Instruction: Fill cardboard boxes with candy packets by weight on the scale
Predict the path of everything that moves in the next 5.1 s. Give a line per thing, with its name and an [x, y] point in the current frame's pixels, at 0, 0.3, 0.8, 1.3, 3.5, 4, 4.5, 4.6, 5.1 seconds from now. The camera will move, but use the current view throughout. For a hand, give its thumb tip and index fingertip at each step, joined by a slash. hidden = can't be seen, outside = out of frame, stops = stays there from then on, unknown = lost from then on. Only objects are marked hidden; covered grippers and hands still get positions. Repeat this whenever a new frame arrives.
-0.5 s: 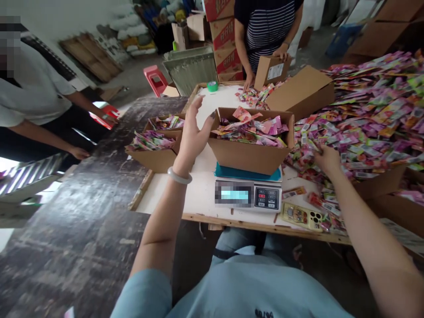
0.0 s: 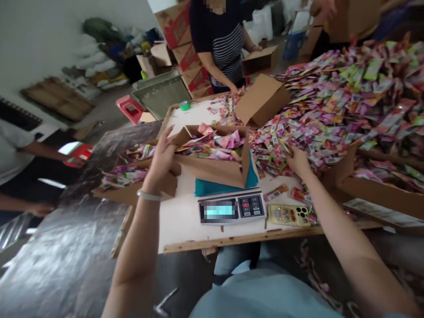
open cardboard box of candy packets: [212, 157] [207, 158] [207, 166] [213, 162] [205, 169] [173, 230] [180, 204] [186, 210] [186, 210]
left hand: [179, 146]/[175, 127] [178, 138]/[179, 121] [168, 129]/[172, 119] [152, 139]/[155, 128] unknown
right hand: [285, 154]/[285, 149] [276, 162]/[279, 148] [264, 145]/[258, 142] [277, 130]/[276, 111] [210, 191]/[216, 185] [188, 238]/[190, 235] [207, 229]/[198, 217] [243, 205]/[240, 192] [255, 168]/[255, 164]

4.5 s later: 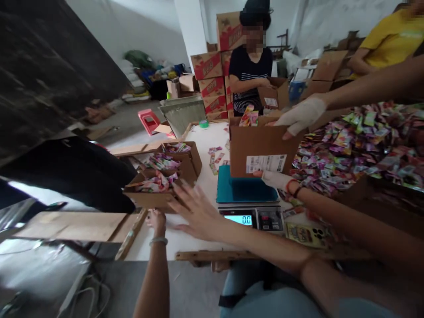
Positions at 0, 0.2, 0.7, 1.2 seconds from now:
cardboard candy box with white shipping label: [264, 148] [264, 148] [264, 148] [246, 171]
left hand: [156, 202]/[149, 202] [156, 209]/[142, 210] [207, 180]/[194, 168] [213, 159]/[205, 145]
right hand: [178, 219]/[171, 200] [231, 188]/[230, 165] [253, 157]/[254, 154] [265, 182]/[268, 172]

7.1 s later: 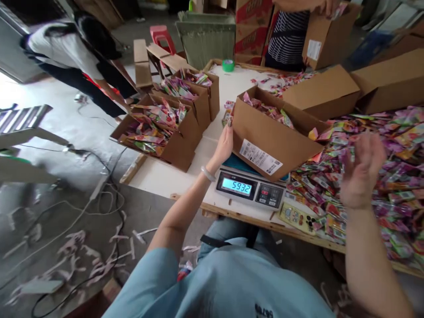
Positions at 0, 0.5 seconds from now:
cardboard candy box with white shipping label: [288, 142] [271, 136]

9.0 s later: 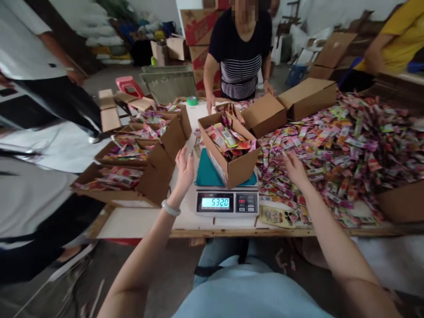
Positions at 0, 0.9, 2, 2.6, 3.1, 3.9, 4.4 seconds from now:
left hand: [194, 152]/[190, 145] [195, 153]/[191, 145] [283, 206]/[282, 190] [268, 211]/[273, 212] [278, 218]/[276, 209] [202, 190]/[197, 180] [196, 186]/[185, 181]
right hand: [285, 155]/[280, 150] [277, 144]/[278, 133] [326, 116]/[324, 113] [303, 111]/[303, 107] [342, 58]/[329, 45] [272, 131]/[270, 133] [260, 151]/[271, 142]

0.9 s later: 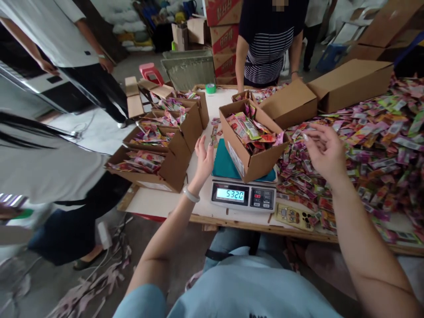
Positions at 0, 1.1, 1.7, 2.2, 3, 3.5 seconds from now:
left hand: [211, 142]/[207, 134] [302, 205]/[301, 188] [283, 208]/[287, 209] [295, 217]/[292, 207] [217, 180]/[211, 170] [210, 176]/[199, 169]
right hand: [304, 137]/[306, 125] [371, 107]/[368, 103] [340, 100]/[341, 95] [418, 25]/[403, 5] [297, 123]/[293, 125] [279, 144]/[291, 136]

